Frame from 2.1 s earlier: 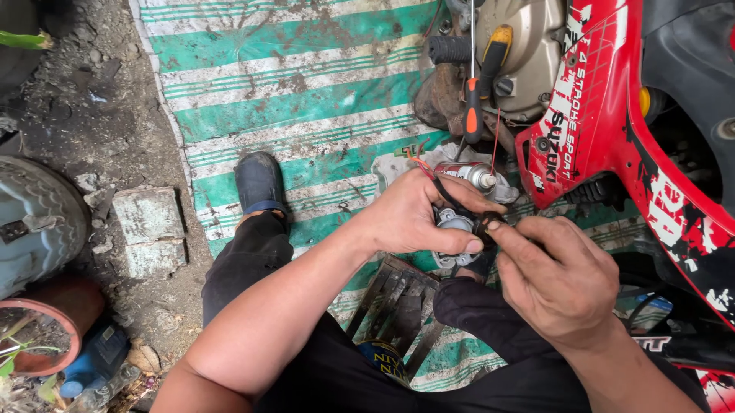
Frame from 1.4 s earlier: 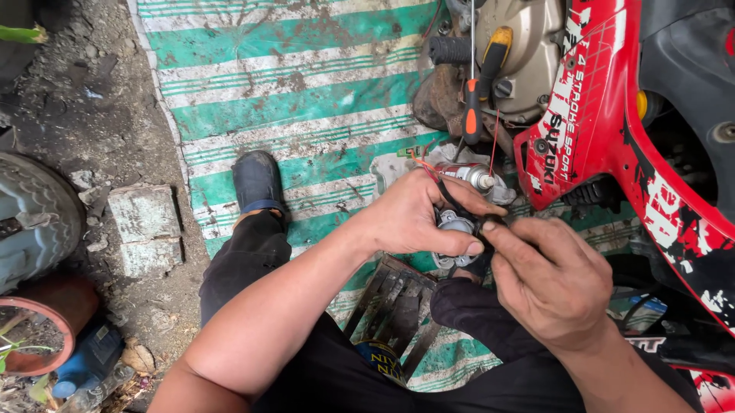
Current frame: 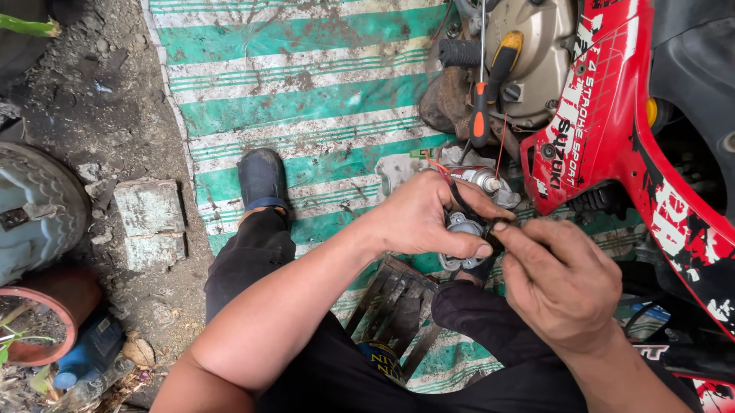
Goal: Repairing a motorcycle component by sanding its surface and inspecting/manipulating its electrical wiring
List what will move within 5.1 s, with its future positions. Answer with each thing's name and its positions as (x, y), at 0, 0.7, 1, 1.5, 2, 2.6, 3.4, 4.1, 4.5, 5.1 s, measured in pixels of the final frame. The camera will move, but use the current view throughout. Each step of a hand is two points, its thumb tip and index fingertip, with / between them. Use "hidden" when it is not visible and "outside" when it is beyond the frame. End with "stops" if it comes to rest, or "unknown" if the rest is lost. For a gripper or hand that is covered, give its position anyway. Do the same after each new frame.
black and silver ignition switch with wires: (475, 233) (476, 230) (475, 230) (462, 245) (461, 243) (475, 238) (478, 233) stops
gray sandpaper strip: hidden hidden hidden (537, 246) (535, 247) hidden hidden (506, 227) hidden hidden
left hand: (480, 254)/(500, 221) (479, 255)/(502, 220) (476, 253)/(499, 218) (446, 264)/(490, 234) (444, 262)/(491, 230) (476, 258)/(506, 224) (480, 255)/(508, 218) stops
right hand: (514, 243)/(504, 227) (517, 246)/(507, 228) (516, 254)/(506, 236) (560, 262)/(556, 245) (555, 264)/(559, 250) (510, 255)/(503, 233) (515, 251)/(505, 234) (521, 236)/(521, 228) (518, 242)/(511, 226) (515, 246)/(507, 228)

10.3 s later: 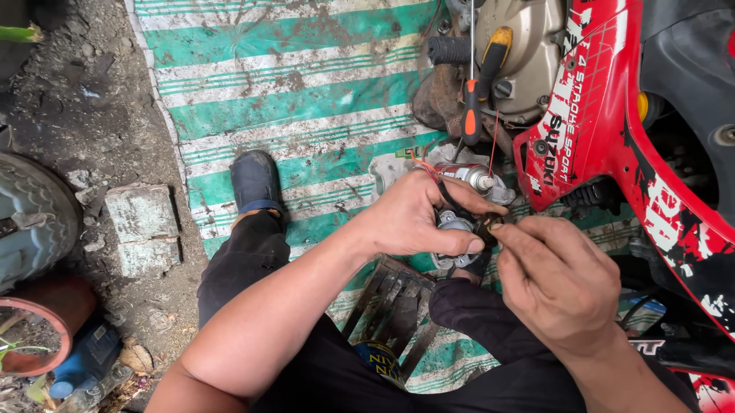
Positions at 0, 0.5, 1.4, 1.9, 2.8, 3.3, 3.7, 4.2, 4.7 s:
black and silver ignition switch with wires: (469, 228) (469, 228) (469, 229) (455, 237) (448, 236) (462, 227) stops
gray sandpaper strip: (493, 226) hidden hidden (547, 224) (492, 251) (507, 228) hidden hidden hidden
left hand: (473, 248)/(494, 215) (474, 247)/(495, 216) (475, 248)/(495, 214) (449, 250)/(483, 216) (431, 250)/(474, 217) (459, 246)/(486, 210) (463, 245)/(489, 210) stops
right hand: (506, 245)/(500, 227) (509, 241)/(501, 224) (507, 244)/(501, 224) (572, 237)/(569, 224) (511, 265)/(504, 252) (529, 239)/(531, 223) (500, 237)/(497, 218) stops

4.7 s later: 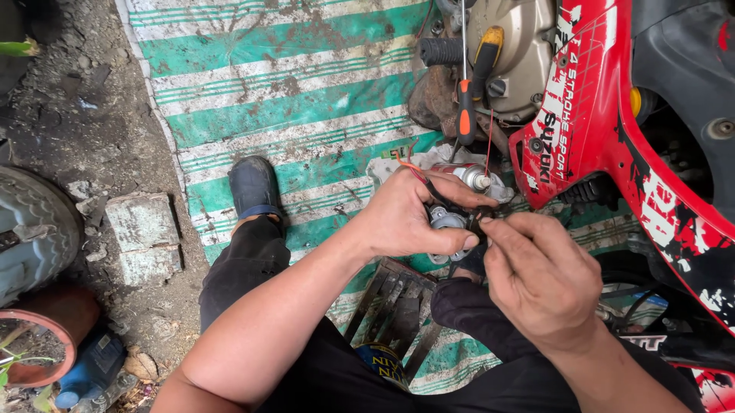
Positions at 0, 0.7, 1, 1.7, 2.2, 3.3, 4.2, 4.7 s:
black and silver ignition switch with wires: (465, 224) (463, 224) (463, 226) (455, 238) (451, 239) (442, 239) (444, 249) (432, 240)
gray sandpaper strip: hidden (540, 215) (535, 219) (522, 222) (530, 210) (508, 210) (487, 240) (507, 220)
left hand: (467, 244)/(488, 207) (464, 243)/(485, 209) (464, 245)/(484, 210) (455, 253)/(482, 224) (448, 256)/(490, 196) (439, 253)/(460, 228) (443, 263)/(467, 240) (425, 252)/(469, 211)
right hand: (498, 239)/(490, 218) (555, 232)/(541, 213) (550, 234)/(535, 220) (560, 200)/(559, 196) (553, 211)/(565, 189) (586, 235)/(576, 174) (505, 259)/(494, 252) (515, 239)/(516, 217)

